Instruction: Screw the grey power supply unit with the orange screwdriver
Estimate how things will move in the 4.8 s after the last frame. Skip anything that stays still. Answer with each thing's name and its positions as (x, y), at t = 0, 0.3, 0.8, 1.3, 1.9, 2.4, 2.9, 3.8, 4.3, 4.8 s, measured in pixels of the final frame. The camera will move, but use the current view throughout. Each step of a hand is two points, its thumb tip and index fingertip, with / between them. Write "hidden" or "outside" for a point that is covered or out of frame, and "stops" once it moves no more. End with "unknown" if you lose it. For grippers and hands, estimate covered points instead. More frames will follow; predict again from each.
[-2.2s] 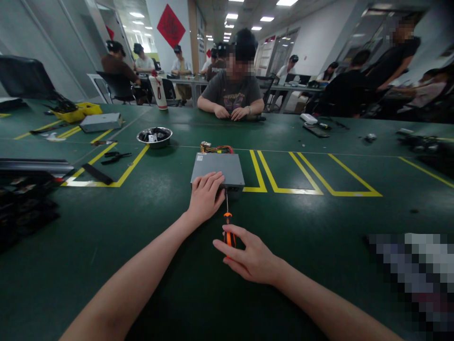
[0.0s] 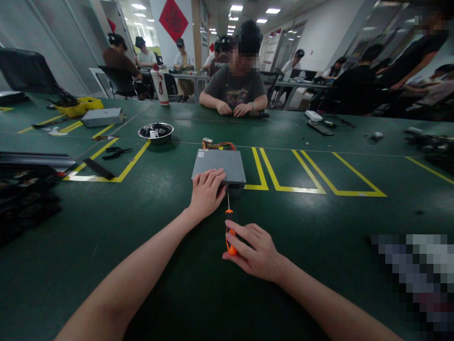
orange and black screwdriver: (230, 224) (230, 222) (233, 222) (237, 222) (256, 227) (256, 220) (253, 220) (246, 222) (250, 221) (255, 216)
right hand: (229, 257)/(226, 239) (231, 258)/(223, 236) (229, 254)/(229, 236) (229, 245)/(235, 232) (257, 244)/(257, 240) (258, 237)/(256, 233) (253, 237)/(252, 234) (245, 241)/(240, 237) (249, 241)/(248, 237) (252, 234)/(248, 228)

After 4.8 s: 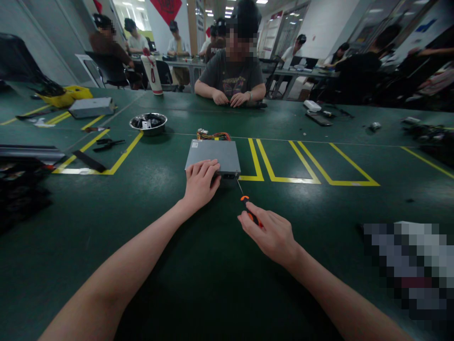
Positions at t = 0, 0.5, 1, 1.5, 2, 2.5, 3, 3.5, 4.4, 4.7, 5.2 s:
right hand: (245, 223)/(241, 217) (249, 221)/(243, 213) (252, 221)/(242, 213) (249, 226)/(238, 217) (247, 226)/(237, 214) (241, 224)/(246, 215) (244, 222)/(241, 213) (247, 217)/(249, 207) (243, 224)/(237, 212) (245, 223)/(244, 209) (240, 224)/(245, 215)

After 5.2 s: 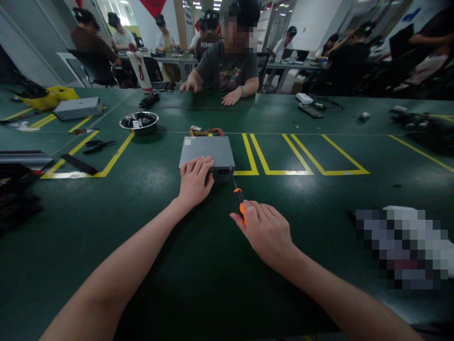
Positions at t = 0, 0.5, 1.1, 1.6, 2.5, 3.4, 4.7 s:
orange and black screwdriver: (240, 198) (238, 199) (241, 199) (231, 205) (244, 196) stops
right hand: (234, 218)/(240, 208) (240, 215)/(234, 210) (237, 213)/(239, 210) (234, 222)/(232, 215) (248, 210)/(246, 206) (245, 217)/(242, 215) (250, 214)/(238, 208)

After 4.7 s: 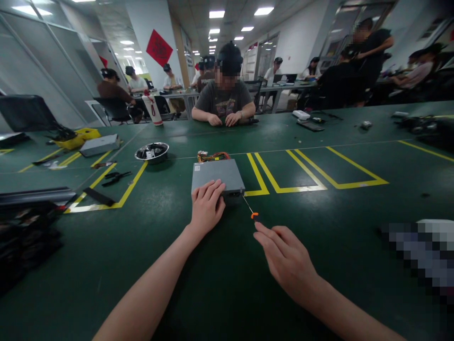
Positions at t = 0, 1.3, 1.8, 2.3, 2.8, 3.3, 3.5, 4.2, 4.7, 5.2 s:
orange and black screwdriver: (258, 222) (264, 219) (260, 221) (262, 220) (260, 221) (259, 225) (257, 224) (253, 224) (262, 230) (246, 227)
right hand: (268, 242)/(254, 235) (267, 231)/(267, 216) (270, 238)/(262, 237) (270, 237)/(262, 223) (263, 237)/(258, 226) (271, 241)/(254, 229) (254, 242)/(248, 226) (260, 240)/(248, 229) (264, 245)/(258, 229) (249, 238)/(242, 224)

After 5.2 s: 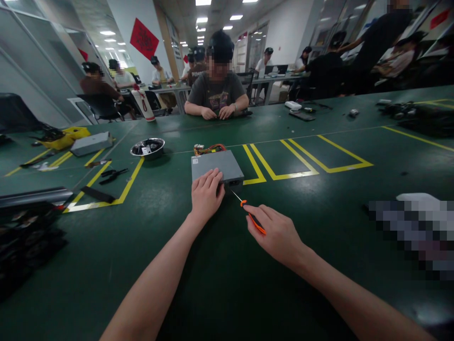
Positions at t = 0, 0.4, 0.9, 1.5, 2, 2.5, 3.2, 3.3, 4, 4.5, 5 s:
right hand: (251, 219)/(244, 208) (255, 213)/(247, 203) (253, 210)/(254, 201) (241, 221)/(244, 209) (242, 222)/(239, 211) (247, 223)/(239, 219) (247, 221)/(242, 214) (244, 222)/(246, 203) (246, 222)/(249, 202) (249, 221)/(243, 212) (246, 227)/(234, 214)

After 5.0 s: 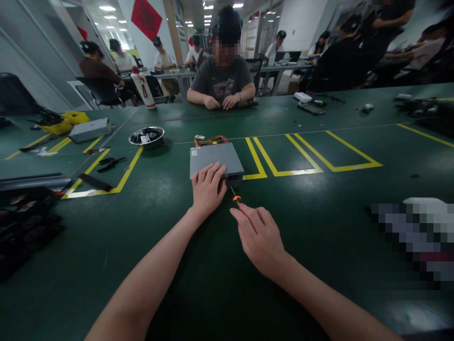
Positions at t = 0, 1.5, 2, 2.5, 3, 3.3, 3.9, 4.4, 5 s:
right hand: (241, 223)/(230, 210) (247, 218)/(237, 211) (250, 214)/(247, 200) (250, 213)/(245, 200) (240, 216)/(229, 206) (244, 214)/(234, 205) (244, 215)/(234, 207) (244, 216)/(234, 205) (250, 215)/(237, 210)

